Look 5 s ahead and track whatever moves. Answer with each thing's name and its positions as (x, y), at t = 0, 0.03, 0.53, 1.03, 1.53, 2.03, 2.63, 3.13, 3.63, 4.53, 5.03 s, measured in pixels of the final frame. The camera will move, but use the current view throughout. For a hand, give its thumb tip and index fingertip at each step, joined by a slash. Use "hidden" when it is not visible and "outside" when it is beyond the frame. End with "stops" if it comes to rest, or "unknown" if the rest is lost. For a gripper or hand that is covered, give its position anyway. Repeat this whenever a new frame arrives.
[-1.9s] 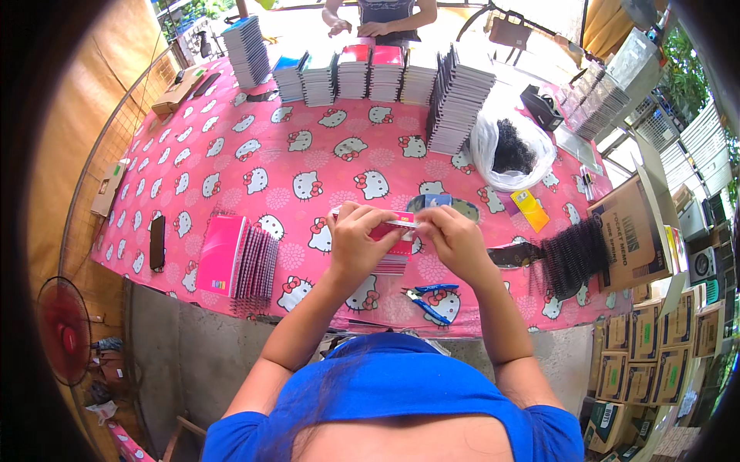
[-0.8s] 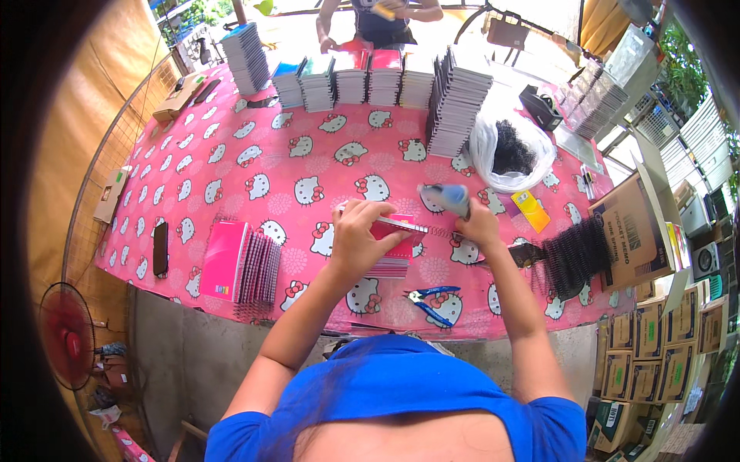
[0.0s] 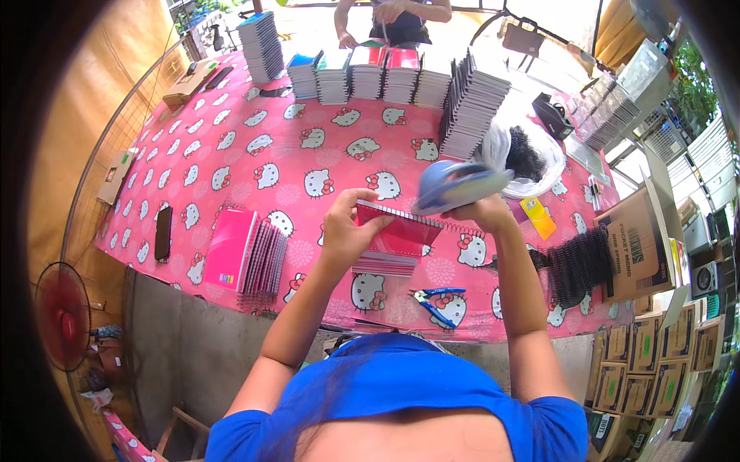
blue slide sandal: (460, 188) (438, 192) (460, 224) stops
blue-handled cutting pliers: (436, 303) (436, 303) (436, 303) (432, 290) (402, 288) (440, 301) stops
pink notebook: (399, 228) (398, 228) (402, 219) (386, 228) (388, 231) (298, 244) (227, 247) stops
pink notebook: hidden hidden hidden hidden hidden hidden (361, 240) (415, 233) (426, 237) (430, 240) (417, 239)
black spiral coil: (425, 221) (420, 220) (406, 204) (403, 229) (408, 227) (337, 238) (246, 253) stops
left hand: (389, 217)/(377, 197) (386, 216)/(375, 198) (374, 211)/(369, 194) (394, 251)/(388, 242) (386, 252)/(388, 248) (266, 248)/(234, 227) (161, 312)/(159, 295) (378, 240)/(363, 229) (375, 240)/(357, 231) (375, 243)/(356, 231) (344, 220)/(355, 226)
right hand: (446, 204)/(441, 184) (443, 203)/(437, 184) (474, 234)/(479, 215) (426, 300)/(434, 279) (414, 282)/(403, 282) (317, 246)/(305, 198) (320, 219)/(332, 179) (438, 221)/(429, 235) (441, 226)/(434, 231) (443, 231)/(441, 229) (417, 237)/(392, 237)

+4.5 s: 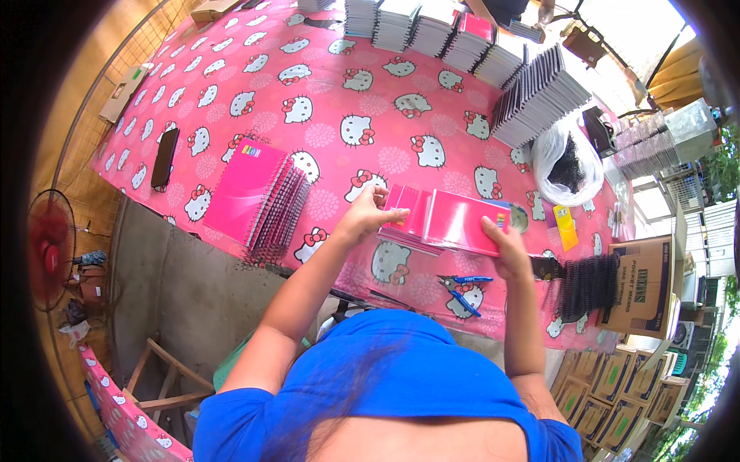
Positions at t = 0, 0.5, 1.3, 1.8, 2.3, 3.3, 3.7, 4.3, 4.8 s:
blue slide sandal: (515, 217) (515, 217) (515, 217) (515, 217) (515, 217) (515, 217) (515, 217) (494, 220) (516, 191)
pink notebook: (467, 223) (463, 223) (430, 205) (461, 211) (460, 212) (452, 211) (451, 210) (454, 214) (458, 210)
black spiral coil: hidden hidden hidden hidden (498, 221) (482, 214) (478, 212) (478, 220) (488, 220)
left hand: (409, 212)/(387, 192) (383, 180)/(387, 186) (444, 190)/(443, 176) (461, 203)/(465, 196) (469, 211)/(468, 193) (466, 212)/(467, 197) stops
right hand: (485, 218)/(480, 215) (465, 222)/(435, 213) (549, 279)/(554, 281) (512, 261)/(519, 241) (502, 234)/(509, 210) (485, 216)/(494, 209) (480, 213)/(489, 207) (512, 228)/(517, 212) (513, 210)/(515, 189)

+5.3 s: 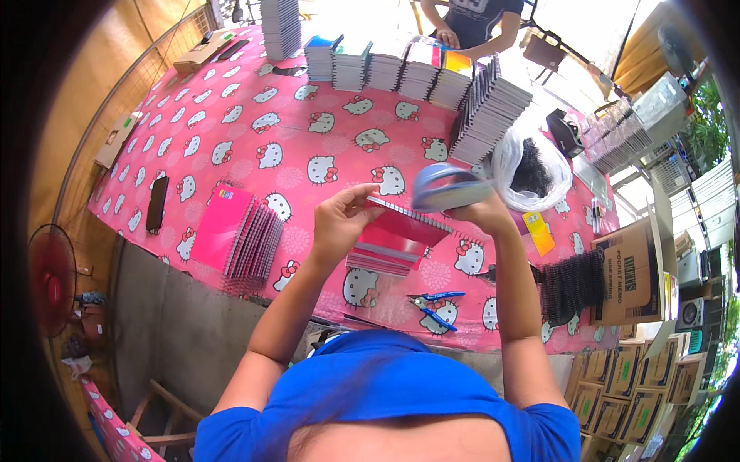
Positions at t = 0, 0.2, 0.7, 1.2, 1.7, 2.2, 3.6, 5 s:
blue slide sandal: (451, 189) (430, 188) (461, 229) (461, 229) (461, 229) (461, 229) (461, 229) (455, 226)
blue-handled cutting pliers: (432, 306) (432, 306) (432, 306) (425, 282) (433, 285) (436, 305) stops
pink notebook: (405, 228) (407, 227) (414, 209) (402, 230) (306, 213) (219, 226) stops
pink notebook: hidden hidden (372, 230) (372, 230) (372, 230) (372, 230) (408, 237) (417, 228)
black spiral coil: (423, 219) (423, 218) (431, 216) (421, 239) (304, 186) (239, 232) stops
left hand: (381, 210)/(378, 187) (373, 208)/(372, 188) (407, 235)/(405, 228) (407, 264)/(404, 257) (270, 220)/(253, 223) (201, 237)/(187, 232) (415, 233)/(414, 224) (421, 225)/(418, 208)
right hand: (450, 210)/(443, 188) (439, 204)/(434, 183) (444, 299)/(453, 271) (418, 294)/(431, 270) (428, 293)/(439, 276) (540, 281)/(547, 282) (445, 235)/(436, 223) (465, 245)/(477, 223)

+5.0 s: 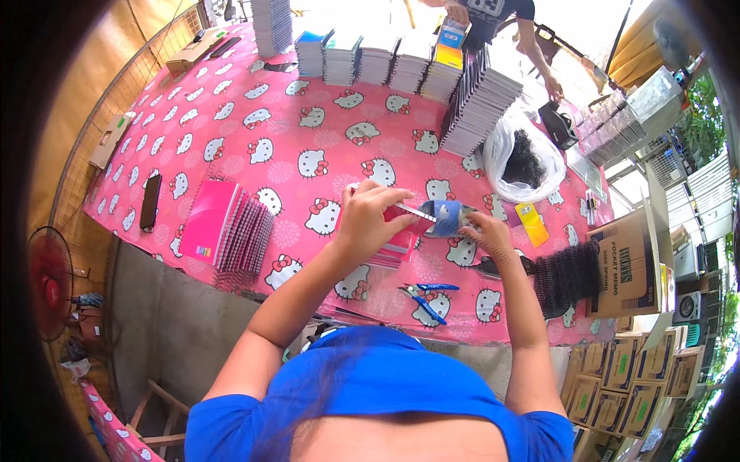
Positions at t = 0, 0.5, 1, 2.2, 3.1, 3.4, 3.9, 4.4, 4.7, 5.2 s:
blue slide sandal: (447, 218) (459, 199) (440, 177) (461, 222) stops
pink notebook: (405, 219) (406, 220) (401, 217) (385, 225) (373, 251) (218, 198) (210, 222) stops
pink notebook: hidden hidden hidden (355, 224) (355, 224) (355, 224) (355, 224) (424, 214) (382, 216) (411, 220)
black spiral coil: (430, 217) (434, 220) (419, 213) (403, 229) (384, 246) (263, 224) (200, 211) hidden hidden hidden
left hand: (410, 217)/(406, 200) (410, 220)/(402, 194) (396, 209)/(388, 183) (392, 249)/(388, 236) (366, 259)/(362, 246) (154, 262)/(160, 232) (160, 239)/(185, 222) (300, 210)/(283, 181) (373, 214)/(351, 181) (402, 214)/(401, 204)
right hand: (457, 237)/(469, 215) (461, 222)/(455, 196) (450, 198)/(445, 180) (424, 299)/(434, 280) (392, 264)/(398, 237) (244, 167)/(270, 126) (244, 191)/(255, 167) (427, 220)/(445, 215) (388, 231)/(406, 219) (532, 270)/(538, 271)

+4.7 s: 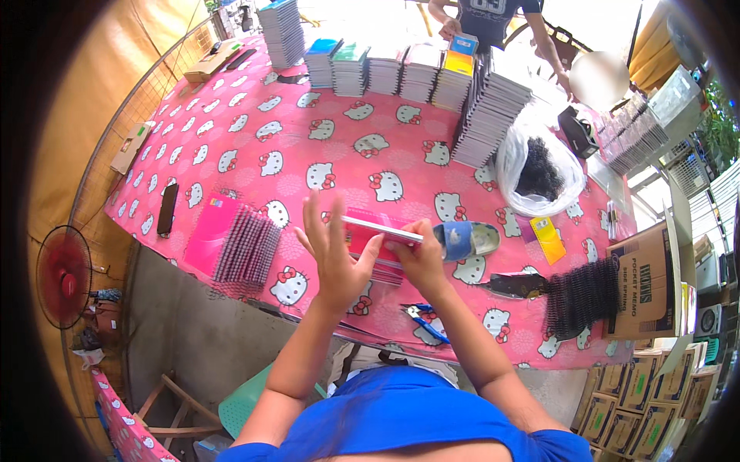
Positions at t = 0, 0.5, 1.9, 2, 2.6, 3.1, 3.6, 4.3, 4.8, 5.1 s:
blue slide sandal: (466, 239) (466, 239) (466, 239) (466, 239) (466, 239) (458, 241) (494, 212) (404, 208) (452, 240) (449, 242)
pink notebook: (379, 233) (400, 240) (390, 244) (390, 245) (389, 244) (393, 245) (398, 243) (391, 244) (392, 241) (383, 234)
black spiral coil: hidden hidden (432, 243) (434, 243) (425, 241) (431, 246) (435, 246) (403, 233) (400, 229) (404, 239)
left hand: (368, 232)/(343, 199) (398, 232)/(398, 222) (401, 245)/(397, 231) (401, 244)/(397, 232) (400, 244)/(396, 233) (398, 243)/(392, 227) (406, 244)/(396, 219) (359, 231)/(354, 208) (361, 236)/(355, 220) (390, 271)/(385, 261)
right hand: (389, 248)/(407, 235) (546, 287)/(552, 288) (413, 250)/(425, 233) (412, 249)/(426, 232) (414, 242)/(422, 240) (476, 248)/(482, 230) (456, 231)/(458, 208) (425, 221)/(421, 201) (464, 254)/(480, 232) (420, 327)/(433, 302)

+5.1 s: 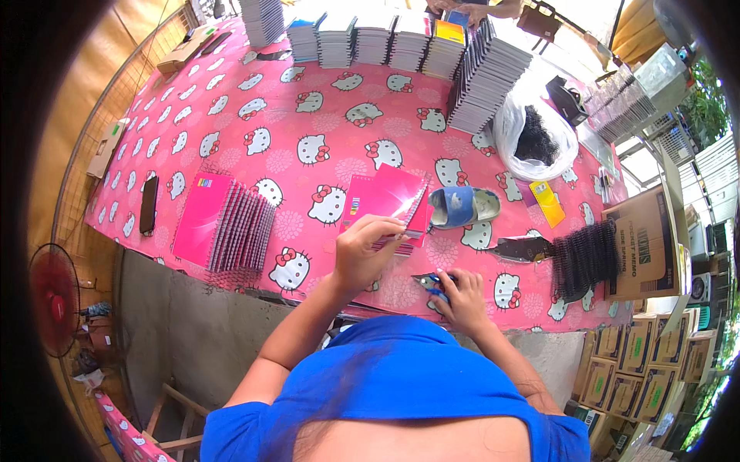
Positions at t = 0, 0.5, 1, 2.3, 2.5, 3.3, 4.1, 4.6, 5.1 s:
blue-handled cutting pliers: (437, 284) (429, 256) (433, 281) (444, 285) stops
pink notebook: (393, 200) (400, 202) (266, 201) (200, 215) stops
pink notebook: (362, 200) (362, 200) (362, 200) (409, 204) (407, 207) (408, 214) (407, 213) (402, 214) (413, 206)
black spiral coil: (414, 204) (417, 208) (245, 162) (220, 220) stops
black spiral coil: hidden hidden hidden (480, 213) (463, 206) (450, 211) (449, 209) (437, 211) (448, 209)
left hand: (405, 238)/(400, 228) (398, 235)/(398, 226) (201, 220)/(198, 237) (410, 194)/(408, 186) (412, 204)/(411, 196) (412, 210)/(408, 199) (415, 209)/(411, 198) (413, 214)/(406, 201) (423, 207)/(413, 188)
right hand: (432, 298)/(444, 270) (423, 267)/(431, 241) (436, 292)/(445, 267) (468, 221)/(471, 208) (453, 211)/(456, 196) (441, 219)/(440, 205) (434, 215)/(444, 198) (428, 210)/(434, 206) (486, 211)/(490, 187)

